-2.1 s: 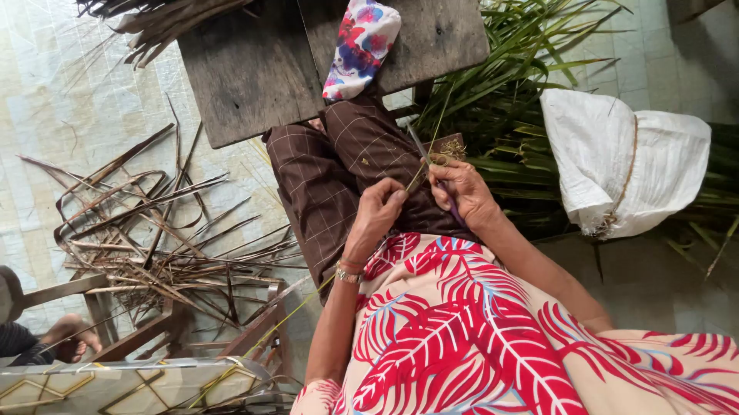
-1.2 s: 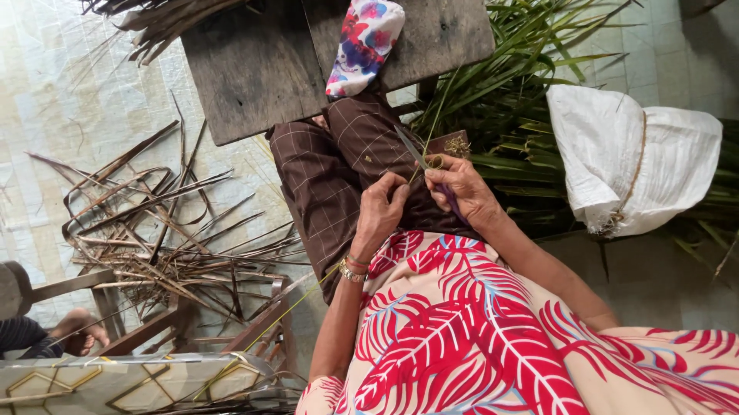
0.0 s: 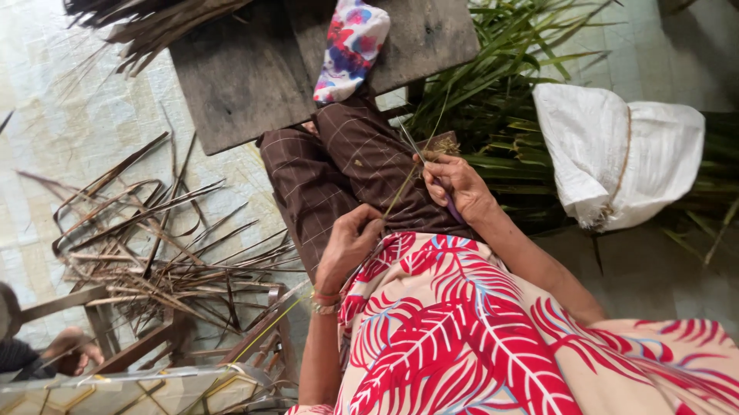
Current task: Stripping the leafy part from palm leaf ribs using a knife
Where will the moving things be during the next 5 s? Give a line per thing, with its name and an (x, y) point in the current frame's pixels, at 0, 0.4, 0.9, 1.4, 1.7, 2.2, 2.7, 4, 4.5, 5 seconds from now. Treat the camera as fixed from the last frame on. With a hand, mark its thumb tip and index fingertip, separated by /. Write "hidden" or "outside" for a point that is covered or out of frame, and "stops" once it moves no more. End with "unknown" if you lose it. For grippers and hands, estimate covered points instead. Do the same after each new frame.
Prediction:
purple-handled knife: (431, 171) (492, 133) (470, 90) (488, 141) (493, 145) (682, 63) (692, 82) (405, 148) stops
thin yellow-green palm leaf rib: (385, 216) (338, 233) (489, 146) (441, 141) (450, 162) (429, 191) (438, 170) (438, 42) (435, 67) (431, 62)
left hand: (381, 224)/(385, 225) (331, 245)/(332, 246) (511, 148)/(515, 151) (449, 127)/(450, 129) (456, 164)/(460, 167) (356, 232)/(357, 240) (334, 230)/(335, 237) (393, 141)/(395, 137) (397, 141)/(400, 141) (393, 146)/(396, 145)
right hand: (424, 165)/(418, 155) (489, 118)/(484, 113) (465, 89)/(463, 88) (482, 134)/(476, 125) (485, 143)/(484, 129) (671, 58)/(665, 50) (723, 22)/(713, 10) (403, 154)/(400, 135) (397, 151)/(394, 136) (397, 152)/(395, 141)

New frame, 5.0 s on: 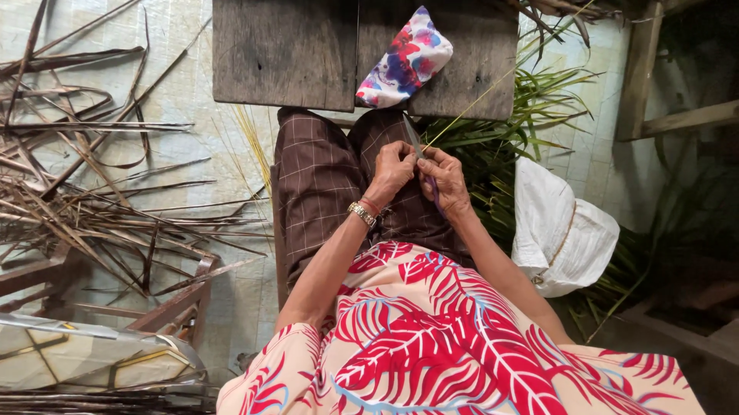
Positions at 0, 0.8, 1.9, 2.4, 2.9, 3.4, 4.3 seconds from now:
thin yellow-green palm leaf rib: (483, 95) (477, 101) (443, 131) (440, 138) (420, 165) (403, 182) (405, 183)
left hand: (415, 154)/(417, 155) (408, 169)/(410, 168) (373, 215)/(375, 214) (405, 176)/(410, 176) (381, 203)/(386, 206) (346, 239)/(350, 245) (402, 183)/(406, 187)

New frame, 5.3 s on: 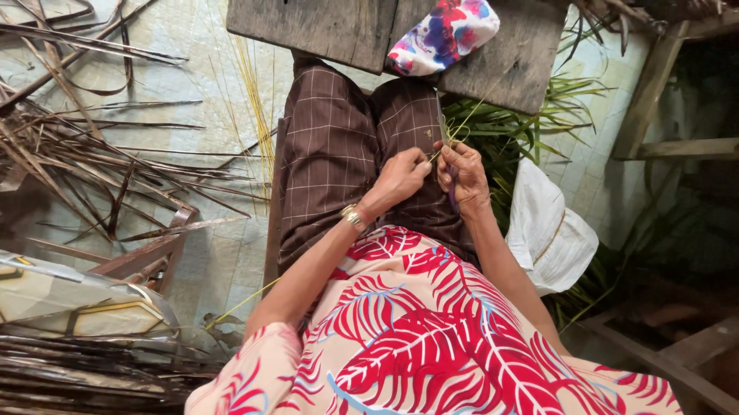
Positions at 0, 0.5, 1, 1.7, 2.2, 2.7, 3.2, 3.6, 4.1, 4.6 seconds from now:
purple-handled knife: (447, 151) (448, 151) (448, 150) (449, 153) (448, 153) (455, 151) (479, 169) (474, 167) (626, 169) (662, 171)
thin yellow-green palm leaf rib: (418, 171) (399, 190) (364, 221) (364, 217) (358, 225) (337, 244) (349, 226) (358, 233) (434, 177) (438, 140)
left hand: (430, 164)/(429, 165) (417, 174)/(421, 178) (383, 209)/(387, 213) (419, 179)/(423, 181) (404, 193)/(408, 197) (399, 210)/(403, 212) (400, 192)/(403, 194) (461, 180)/(459, 180) (382, 190)/(380, 191) (363, 170)/(361, 174)
right hand: (442, 145)/(436, 144) (442, 148)/(435, 146) (444, 145)/(439, 143) (445, 146)/(438, 144) (442, 147)/(435, 145) (452, 140)/(446, 139) (483, 152)/(480, 148) (473, 165)/(470, 164) (632, 141)/(631, 149) (689, 157)/(661, 162)

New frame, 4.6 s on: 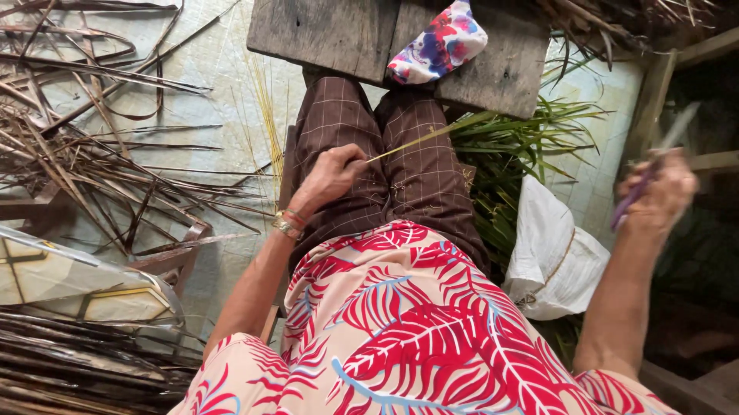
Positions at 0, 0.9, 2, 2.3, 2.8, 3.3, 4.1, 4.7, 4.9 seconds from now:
purple-handled knife: (654, 165) (461, 172) (495, 165) (503, 162) (527, 161) (468, 176) (511, 169) (541, 171) (558, 179)
thin yellow-green palm leaf rib: (433, 135) (549, 115) (548, 136) (553, 137) (549, 147) (565, 138) (552, 149) (529, 162) (522, 162)
left hand: (364, 164)/(362, 169) (448, 171)/(448, 174) (414, 189)/(414, 189) (403, 192)/(403, 192) (383, 189)/(383, 189) (430, 183)/(428, 180) (395, 194)/(395, 191) (363, 187)/(362, 187) (351, 182)/(351, 182)
right hand: (678, 149)/(652, 156) (457, 168)/(452, 160) (492, 157)/(483, 154) (502, 154)/(491, 151) (529, 150)/(518, 146) (463, 170)/(457, 164) (511, 162)/(501, 157) (545, 159)/(533, 154) (571, 156)/(559, 152)

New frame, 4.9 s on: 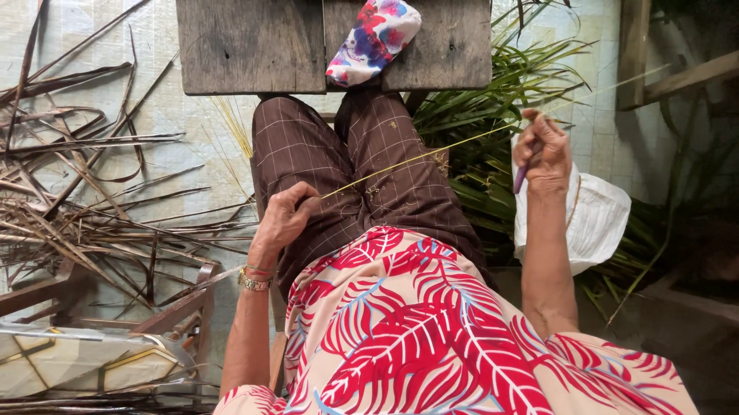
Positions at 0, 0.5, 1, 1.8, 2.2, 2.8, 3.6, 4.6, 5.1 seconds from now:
purple-handled knife: (531, 141) (417, 178) (429, 174) (485, 146) (517, 133) (538, 130) (499, 149) (439, 158) (426, 165)
thin yellow-green palm leaf rib: (485, 135) (515, 104) (516, 100) (516, 124) (501, 134) (494, 139) (289, 151) (317, 216) (331, 225)
left hand: (319, 199)/(319, 199) (403, 185)/(407, 186) (409, 186)/(413, 194) (368, 206)/(371, 211) (331, 206)/(333, 205) (304, 202)/(305, 197) (277, 141)/(276, 139) (401, 174)/(401, 172) (410, 169)/(412, 169)
right hand: (538, 113)/(526, 111) (414, 181)/(415, 165) (426, 175)/(425, 166) (481, 139)/(474, 138) (513, 121)/(506, 123) (535, 117)/(528, 121) (493, 146)/(492, 138) (431, 151)/(426, 148) (421, 161)/(419, 156)

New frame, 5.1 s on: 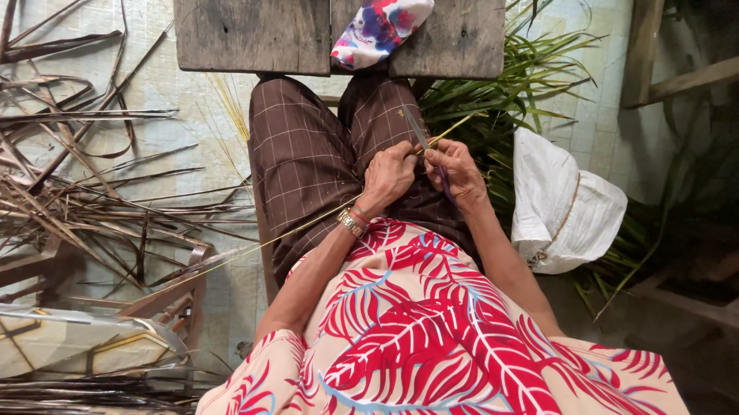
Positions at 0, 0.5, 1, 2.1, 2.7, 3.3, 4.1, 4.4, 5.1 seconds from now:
purple-handled knife: (430, 154) (433, 155) (436, 152) (430, 154) (436, 157) (442, 148) (457, 149) (433, 156) (436, 151)
thin yellow-green palm leaf rib: (329, 212) (320, 221) (323, 242) (368, 198) (372, 208) (353, 224) (362, 206) (373, 198) (373, 202)
left hand: (413, 158)/(415, 158) (406, 169)/(410, 172) (384, 193)/(390, 198) (416, 156)/(419, 160) (413, 166)/(416, 171) (394, 189)/(398, 192) (393, 169)/(396, 173) (415, 157)/(416, 157) (414, 164)/(415, 168)
right hand: (424, 150)/(422, 145) (425, 147)/(425, 147) (428, 142)/(424, 145) (428, 156)/(428, 144) (427, 151)/(427, 150) (440, 142)/(431, 142) (450, 144)/(445, 140) (428, 157)/(427, 145) (434, 149)/(431, 146)

